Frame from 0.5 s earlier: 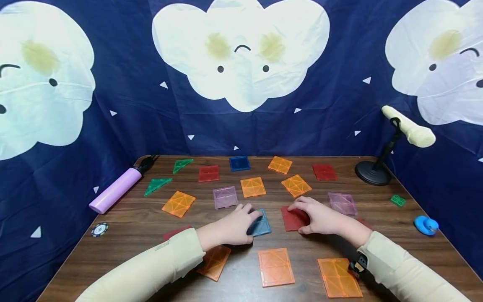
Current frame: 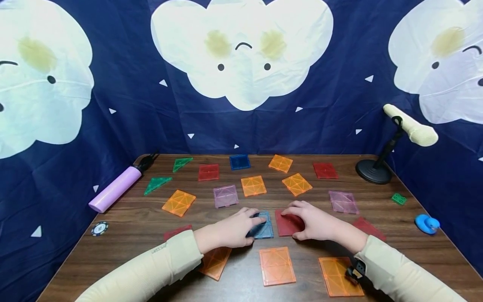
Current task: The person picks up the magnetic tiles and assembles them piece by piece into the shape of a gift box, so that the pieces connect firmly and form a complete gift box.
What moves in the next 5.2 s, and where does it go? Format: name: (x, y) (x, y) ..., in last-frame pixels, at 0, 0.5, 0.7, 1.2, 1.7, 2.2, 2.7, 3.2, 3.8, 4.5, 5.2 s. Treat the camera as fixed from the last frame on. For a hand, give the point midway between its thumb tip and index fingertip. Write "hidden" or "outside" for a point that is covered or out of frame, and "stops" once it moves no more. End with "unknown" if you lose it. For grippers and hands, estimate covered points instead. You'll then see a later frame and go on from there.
orange square magnetic tile: (297, 185) (297, 185) (297, 185) (294, 186) (282, 196) stops
orange square magnetic tile: (254, 185) (254, 185) (254, 185) (254, 185) (254, 185) (254, 185) (256, 185) (258, 189) (257, 196) stops
purple square magnetic tile: (343, 202) (343, 202) (343, 202) (343, 202) (343, 202) (343, 202) (343, 202) (343, 202) (343, 202) (343, 202) (329, 199)
left hand: (254, 231) (256, 230) (256, 230) (257, 230) (257, 230) (258, 230) (253, 196) (254, 198) (255, 207) (261, 215) (260, 221)
right hand: (281, 227) (279, 223) (285, 200) (285, 188) (273, 199) (272, 203) (276, 220) (277, 224) (274, 221) (292, 206) (319, 204)

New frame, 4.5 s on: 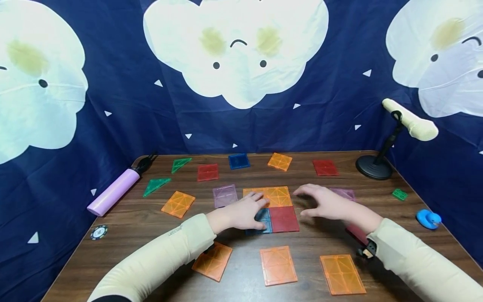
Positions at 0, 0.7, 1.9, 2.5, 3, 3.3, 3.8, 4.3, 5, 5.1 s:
purple square magnetic tile: (345, 195) (328, 197) (299, 197) stops
red square magnetic tile: (358, 234) (358, 234) (358, 234) (359, 231) (327, 223) (313, 222) (307, 219) stops
purple square magnetic tile: (225, 196) (225, 196) (225, 196) (225, 196) (225, 196) (225, 196) (225, 196) (228, 197) (229, 217) (231, 219)
right hand: (292, 205) (319, 202) (305, 199) (348, 232) (320, 230) (308, 229) (300, 226) (292, 221) stops

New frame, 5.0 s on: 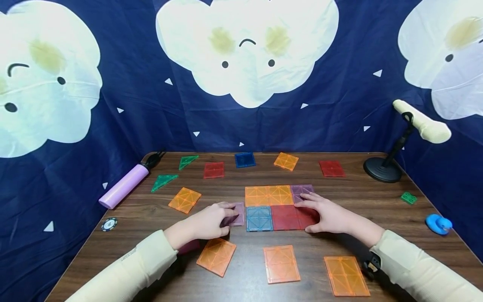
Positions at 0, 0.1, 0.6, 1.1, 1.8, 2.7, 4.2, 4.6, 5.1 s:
orange square magnetic tile: (185, 200) (185, 200) (183, 197) (208, 196) (236, 192) stops
orange square magnetic tile: (286, 161) (286, 161) (286, 161) (286, 161) (286, 161) (286, 161) (276, 171) (275, 176) hidden
left hand: (227, 222) (228, 224) (200, 209) (199, 202) (226, 195) (238, 213) stops

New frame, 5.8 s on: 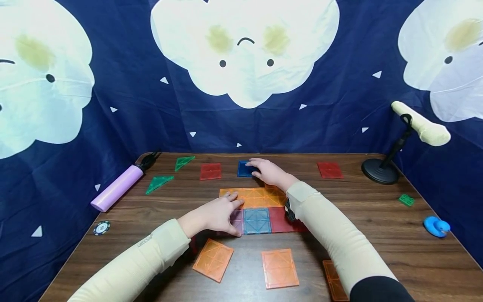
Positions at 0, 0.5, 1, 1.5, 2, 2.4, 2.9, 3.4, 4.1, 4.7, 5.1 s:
dark blue square magnetic tile: (246, 169) (249, 175) (253, 179) stops
orange square magnetic tile: (280, 268) (280, 268) (280, 268) (280, 268) (280, 268) (289, 264) (292, 247) stops
orange square magnetic tile: (213, 260) (213, 260) (213, 260) (213, 260) (213, 260) (213, 260) (213, 260) (213, 260) (233, 263) (263, 258) (267, 252)
right hand: (243, 171) (246, 179) (253, 186) (289, 214) (295, 220) stops

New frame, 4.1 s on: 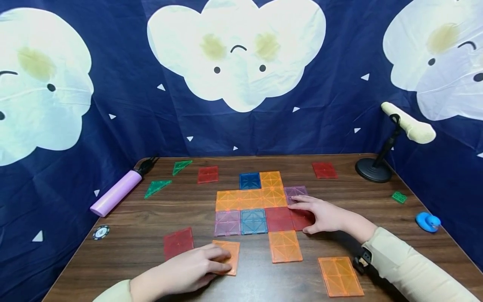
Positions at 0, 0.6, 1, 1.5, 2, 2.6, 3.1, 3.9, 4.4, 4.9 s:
purple square magnetic tile: (296, 194) (296, 194) (296, 194) (297, 196) (298, 194) (293, 188) (289, 187) stops
red square magnetic tile: (303, 218) (303, 218) (303, 218) (305, 217) (305, 216) (301, 211) (296, 208) stops
orange square magnetic tile: (285, 246) (285, 246) (285, 246) (285, 246) (287, 246) (287, 235) (288, 227) (284, 225) stops
orange square magnetic tile: (226, 256) (255, 252) (260, 248) (267, 250) (268, 251) (262, 236) (259, 232) (255, 227) stops
left hand: (219, 275) (251, 267) (255, 264) (270, 245) (270, 246) (271, 235) (273, 232) (252, 214) (206, 206) (208, 200)

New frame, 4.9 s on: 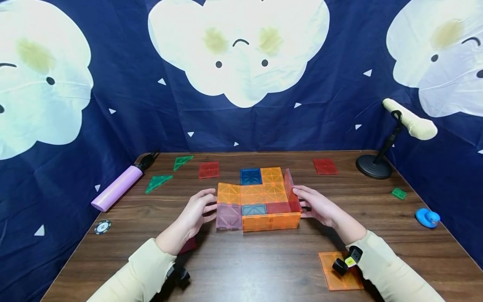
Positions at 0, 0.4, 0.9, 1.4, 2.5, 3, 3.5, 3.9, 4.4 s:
light blue square magnetic tile: (254, 211) (254, 211) (254, 211) (254, 211) (247, 200) stops
red square magnetic tile: (278, 208) (278, 208) (278, 208) (278, 208) (258, 215) (246, 213) stops
orange square magnetic tile: (275, 193) (275, 193) (275, 193) (275, 193) (275, 202) (270, 207) stops
orange square magnetic tile: (252, 195) (252, 195) (252, 195) (252, 195) (263, 190) (266, 193) stops
purple square magnetic tile: (289, 183) (288, 183) (288, 183) (288, 183) (288, 209) (277, 220) stops
red square magnetic tile: (295, 203) (294, 203) (294, 203) (295, 203) (267, 226) (248, 226) stops
purple square magnetic tile: (229, 216) (233, 212) (240, 209) (241, 207) (238, 184) (242, 179) stops
orange square magnetic tile: (229, 194) (232, 189) (239, 186) (240, 185) (256, 174) (265, 176) stops
orange square magnetic tile: (272, 175) (272, 175) (272, 175) (272, 175) (293, 192) (298, 216) (298, 213) (297, 215) (296, 211)
dark blue square magnetic tile: (251, 176) (251, 176) (251, 176) (251, 176) (280, 180) (289, 191) (290, 191) (291, 194) (289, 188)
orange square magnetic tile: (285, 221) (285, 221) (285, 221) (285, 221) (247, 225) (232, 216) stops
orange square magnetic tile: (256, 223) (256, 223) (256, 223) (256, 223) (233, 204) (230, 190) stops
left hand: (209, 196) (219, 195) (233, 197) (234, 204) (222, 185) (220, 179) (224, 197) stops

